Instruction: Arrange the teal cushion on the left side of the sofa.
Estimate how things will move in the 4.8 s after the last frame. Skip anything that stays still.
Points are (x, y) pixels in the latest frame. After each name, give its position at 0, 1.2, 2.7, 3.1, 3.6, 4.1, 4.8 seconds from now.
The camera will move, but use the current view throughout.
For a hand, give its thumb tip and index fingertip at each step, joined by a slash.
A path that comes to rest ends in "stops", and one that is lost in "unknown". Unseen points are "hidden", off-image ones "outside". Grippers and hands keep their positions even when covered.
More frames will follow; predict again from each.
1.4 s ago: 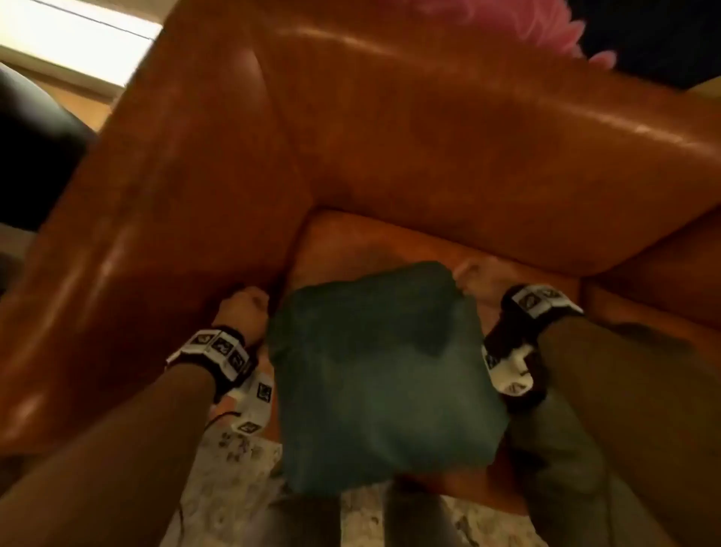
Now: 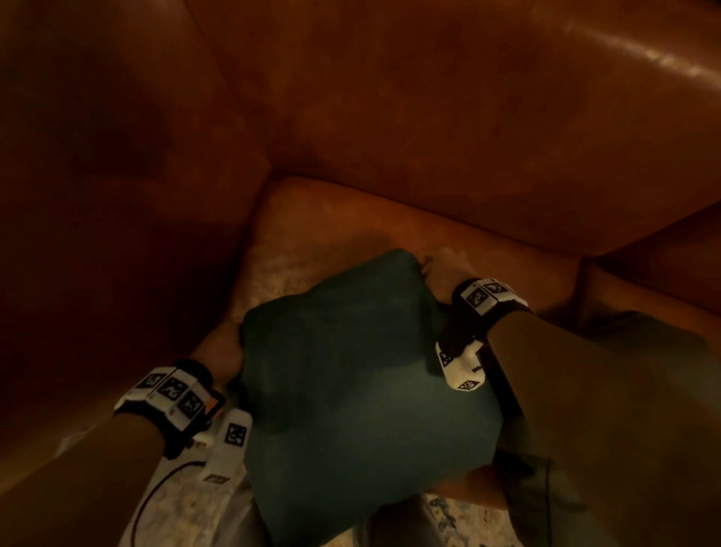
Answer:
teal square cushion: (366, 395) (360, 386) (367, 374) (375, 364) (377, 369) (382, 371) (373, 371)
left hand: (248, 343)/(255, 348) (238, 318)/(242, 319) (284, 290)/(270, 282) (253, 271)/(247, 285) (264, 245)/(264, 233) (267, 290)/(260, 295) (251, 267)/(247, 280)
right hand: (428, 275)/(415, 280) (286, 340)/(311, 294) (331, 378)/(355, 332) (342, 372)/(360, 322) (337, 381)/(357, 335) (342, 380)/(363, 338) (480, 253)/(465, 271)

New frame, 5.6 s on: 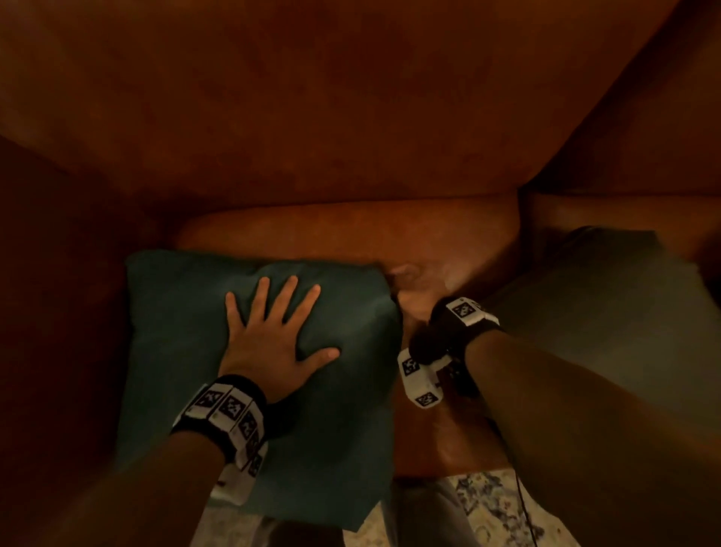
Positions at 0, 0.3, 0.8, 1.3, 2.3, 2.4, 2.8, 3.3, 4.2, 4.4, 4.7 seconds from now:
teal square cushion: (261, 383) (269, 376) (270, 377) (272, 383) (266, 387) (269, 386) (275, 387) (297, 408) (279, 424) stops
left hand: (338, 347)/(316, 285) (343, 344)/(321, 285) (347, 344)/(323, 285) (341, 343)/(315, 286) (358, 446)/(354, 377) (357, 451)/(353, 380) (353, 445)/(355, 384) (173, 491)/(194, 499) outside/(202, 543) (194, 543)/(200, 524) (192, 511)/(200, 508)
right hand: (392, 299)/(386, 284) (424, 263)/(421, 245) (397, 266)/(399, 275) (393, 254)/(397, 260) (372, 466)/(375, 467) (379, 458)/(378, 453) (407, 473)/(410, 463) (451, 478)/(470, 454) (241, 499)/(221, 435) (256, 502)/(241, 439) (254, 489)/(239, 430)

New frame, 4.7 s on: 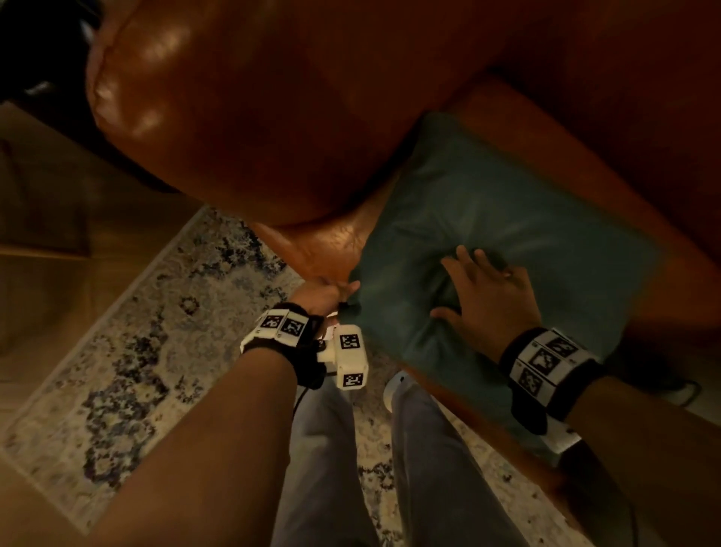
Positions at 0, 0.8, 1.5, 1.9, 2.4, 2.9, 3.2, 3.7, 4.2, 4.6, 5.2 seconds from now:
teal square cushion: (496, 276) (493, 287) (510, 288) (501, 289) (516, 263) (510, 260) (517, 259) (525, 255) (521, 256) (527, 253) (535, 264)
left hand: (356, 282)/(359, 285) (320, 267)/(318, 260) (546, 259)/(553, 220) (459, 149)/(430, 124) (498, 74)/(476, 73) (521, 125)/(505, 106) (550, 182)/(551, 155) (583, 273)/(587, 220) (568, 269)/(574, 219) (504, 327)/(529, 285) (518, 340)/(559, 296)
right hand: (433, 306)/(448, 258) (488, 279)/(510, 243) (558, 238)/(572, 210) (640, 235)/(648, 239) (690, 249)/(702, 259) (650, 239)/(654, 234) (594, 217)/(602, 201) (614, 235)/(629, 224) (607, 276)/(637, 265) (521, 317)/(551, 302) (538, 377)/(560, 385)

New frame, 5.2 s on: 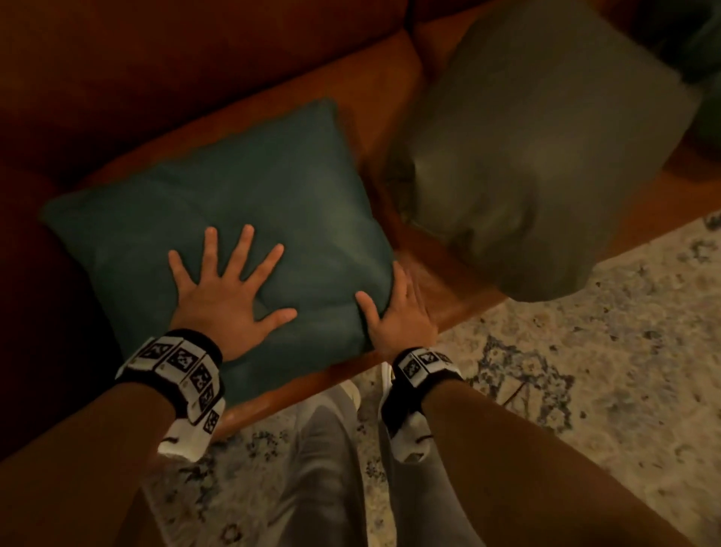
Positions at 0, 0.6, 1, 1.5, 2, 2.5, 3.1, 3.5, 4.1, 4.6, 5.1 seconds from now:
teal square cushion: (231, 257) (227, 277) (208, 287) (204, 297) (216, 278) (214, 277) (224, 261) (205, 254) (208, 266) stops
left hand: (298, 307)/(277, 244) (280, 330)/(247, 288) (126, 406)/(87, 414) (225, 368)/(177, 348) (166, 377)/(157, 381) (204, 237)/(183, 204) (153, 190)/(145, 179) (190, 183)/(190, 153) (223, 268)/(202, 227) (252, 292)/(227, 244) (226, 361)/(237, 393)
right hand: (360, 290)/(392, 260) (278, 311)/(260, 250) (267, 314)/(258, 252) (227, 307)/(221, 222) (239, 305)/(228, 222) (236, 283)/(234, 210) (214, 170)/(234, 139) (188, 179)/(201, 150) (245, 240)/(243, 198) (245, 289)/(230, 244) (255, 327)/(259, 331)

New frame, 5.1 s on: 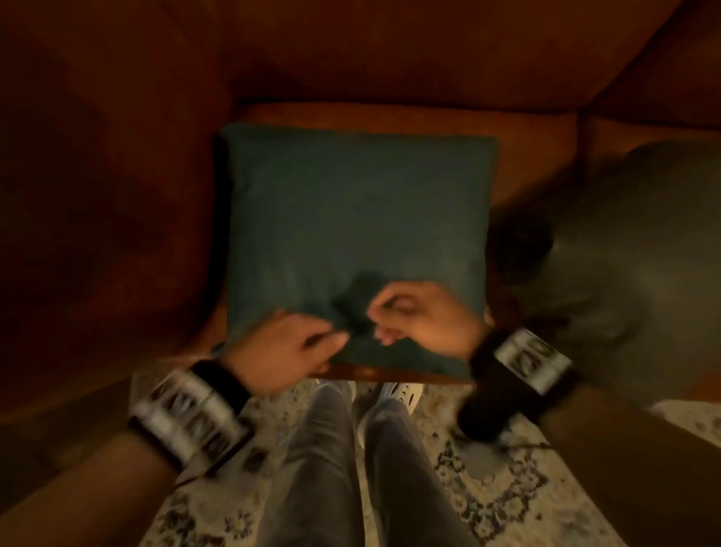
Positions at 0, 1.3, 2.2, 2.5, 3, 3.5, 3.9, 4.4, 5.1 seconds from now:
teal square cushion: (358, 246) (358, 249) (358, 334) (356, 321) (357, 262) (358, 266) (360, 264) (352, 261) (366, 254)
left hand: (348, 331)/(330, 358) (232, 374)/(228, 351) (78, 177)/(106, 223) (243, 241)/(237, 247) (247, 230)/(227, 218) (379, 226)/(365, 180) (377, 221)/(365, 181) (375, 230)/(362, 188) (424, 290)/(427, 246)
right hand: (371, 313)/(373, 317) (469, 385)/(473, 364) (644, 182)/(627, 142) (441, 259)/(467, 239) (434, 248)/(490, 220) (424, 219)/(477, 201) (428, 190)/(450, 164) (449, 273)/(471, 247) (470, 365)/(483, 332)

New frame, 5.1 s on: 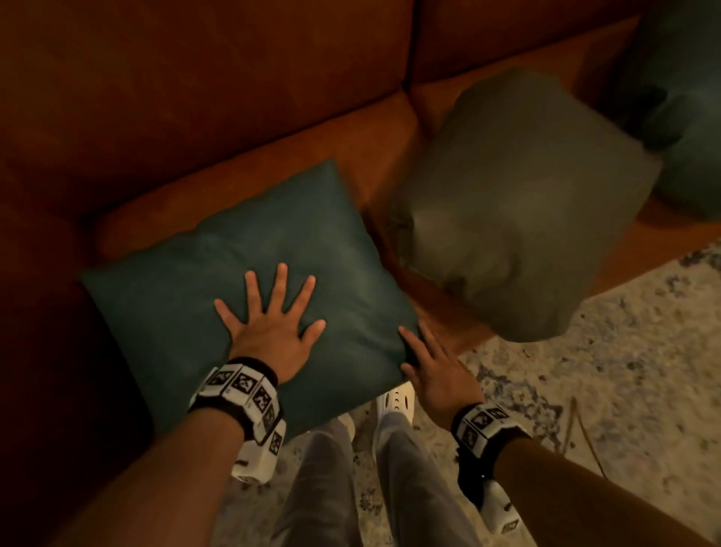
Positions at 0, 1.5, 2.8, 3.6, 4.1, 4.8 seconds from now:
teal square cushion: (257, 310) (255, 326) (265, 320) (252, 332) (248, 332) (255, 325)
left hand: (323, 316)/(310, 275) (293, 423)/(267, 385) (218, 442)/(231, 438) (186, 456)/(193, 457) (182, 441)/(151, 437) (232, 323)/(213, 287)
right hand: (402, 361)/(401, 325) (273, 354)/(242, 283) (275, 356)/(244, 282) (205, 400)/(165, 329) (228, 371)/(209, 285) (256, 295)/(263, 242)

